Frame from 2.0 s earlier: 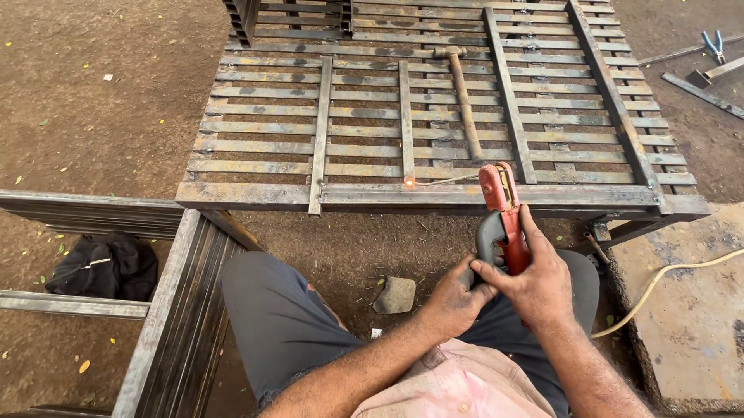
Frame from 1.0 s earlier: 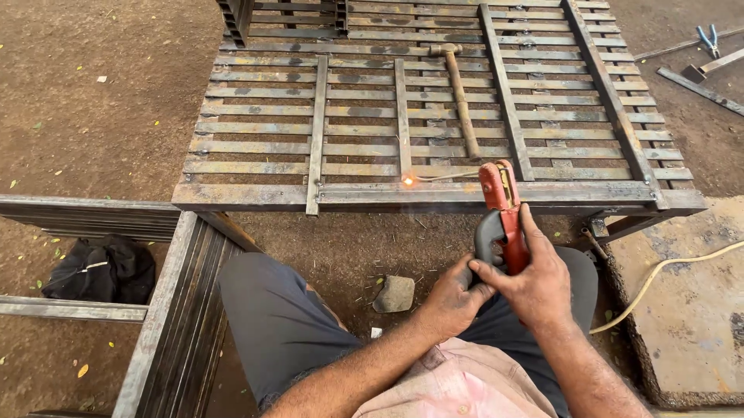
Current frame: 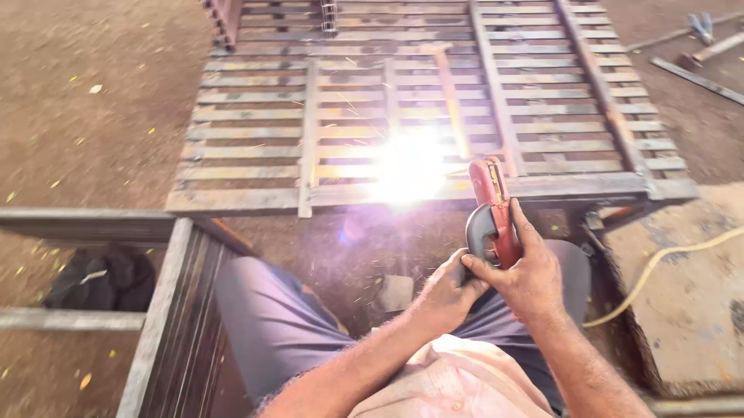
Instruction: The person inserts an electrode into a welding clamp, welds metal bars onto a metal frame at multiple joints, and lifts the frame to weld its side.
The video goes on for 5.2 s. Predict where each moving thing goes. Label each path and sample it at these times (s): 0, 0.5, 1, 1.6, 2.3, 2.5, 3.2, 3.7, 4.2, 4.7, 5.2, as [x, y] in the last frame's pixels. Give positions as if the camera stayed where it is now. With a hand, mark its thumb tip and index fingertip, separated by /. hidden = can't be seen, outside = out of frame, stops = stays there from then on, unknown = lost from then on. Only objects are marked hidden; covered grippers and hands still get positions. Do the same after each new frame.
red welding clamp with electrode: [493, 211] [642, 243] [625, 237] [609, 235] stops
left hand: [486, 280]/[480, 268] [601, 306]/[608, 310] [596, 297]/[595, 306] [592, 293]/[596, 303] [592, 291]/[598, 299] [591, 293]/[594, 300] [591, 289]/[598, 297] [587, 289]/[591, 296] stops
right hand: [465, 262]/[519, 199] [587, 272]/[684, 237] [575, 273]/[668, 233] [560, 274]/[643, 229] [557, 270]/[638, 227] stops

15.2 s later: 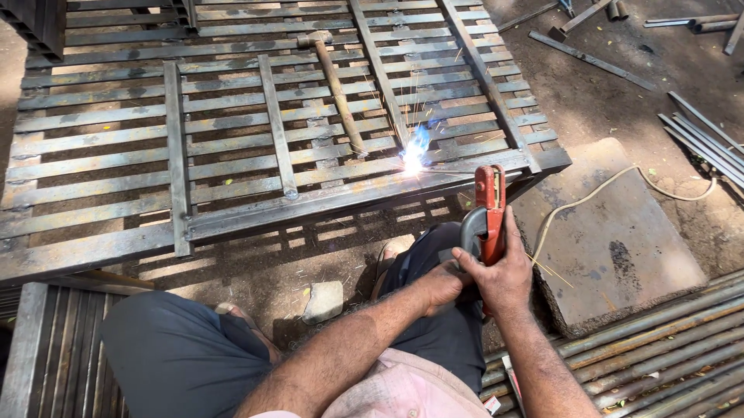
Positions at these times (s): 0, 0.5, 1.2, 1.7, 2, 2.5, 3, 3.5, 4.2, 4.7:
red welding clamp with electrode: [489, 212] [458, 217] [259, 233] [258, 226] [257, 226] [258, 224] [258, 224] [257, 223] [252, 222] [250, 221]
left hand: [482, 273]/[490, 273] [458, 260]/[476, 257] [265, 297]/[319, 262] [267, 285]/[320, 259] [265, 285]/[318, 264] [267, 284]/[318, 259] [269, 283]/[316, 259] [265, 283]/[318, 260] [256, 279]/[317, 256] [252, 280]/[315, 253]
right hand: [452, 254]/[511, 209] [426, 265]/[473, 203] [254, 304]/[264, 214] [259, 292]/[262, 207] [257, 293]/[260, 207] [258, 291]/[261, 204] stops

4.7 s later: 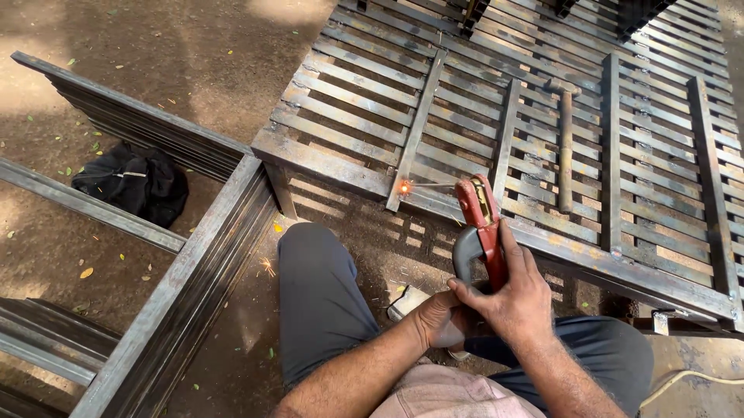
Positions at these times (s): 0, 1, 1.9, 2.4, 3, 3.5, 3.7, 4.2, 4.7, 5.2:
right hand: [453, 287]/[507, 220] [449, 283]/[504, 215] [445, 279]/[500, 210] [445, 278]/[500, 210] [445, 280]/[497, 211] [451, 288]/[506, 214] [450, 287]/[504, 213] [443, 287]/[496, 213] stops

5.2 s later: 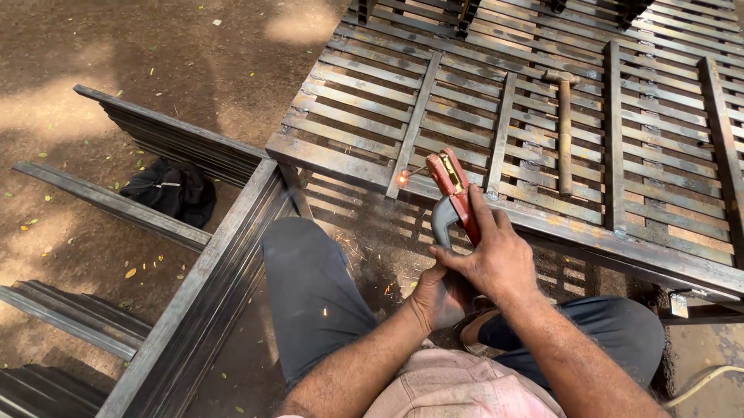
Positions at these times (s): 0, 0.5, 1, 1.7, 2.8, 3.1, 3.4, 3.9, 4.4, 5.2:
red welding clamp with electrode: [455, 196] [453, 197] [456, 196] [453, 198] [452, 197] [452, 197] [455, 199] [493, 251] [493, 238] [457, 220]
left hand: [447, 250]/[492, 248] [444, 251]/[491, 248] [448, 251]/[492, 249] [448, 255]/[489, 249] [438, 249]/[487, 251] [438, 249]/[488, 250] [442, 249]/[487, 248] [458, 245]/[485, 275] [472, 254]/[497, 272] [452, 238]/[497, 254]
right hand: [432, 255]/[476, 184] [431, 254]/[474, 183] [432, 256]/[479, 185] [430, 255]/[474, 184] [431, 257]/[474, 184] [430, 256]/[473, 182] [435, 255]/[477, 189] [498, 215]/[487, 232] [495, 229]/[497, 215] [456, 251]/[476, 207]

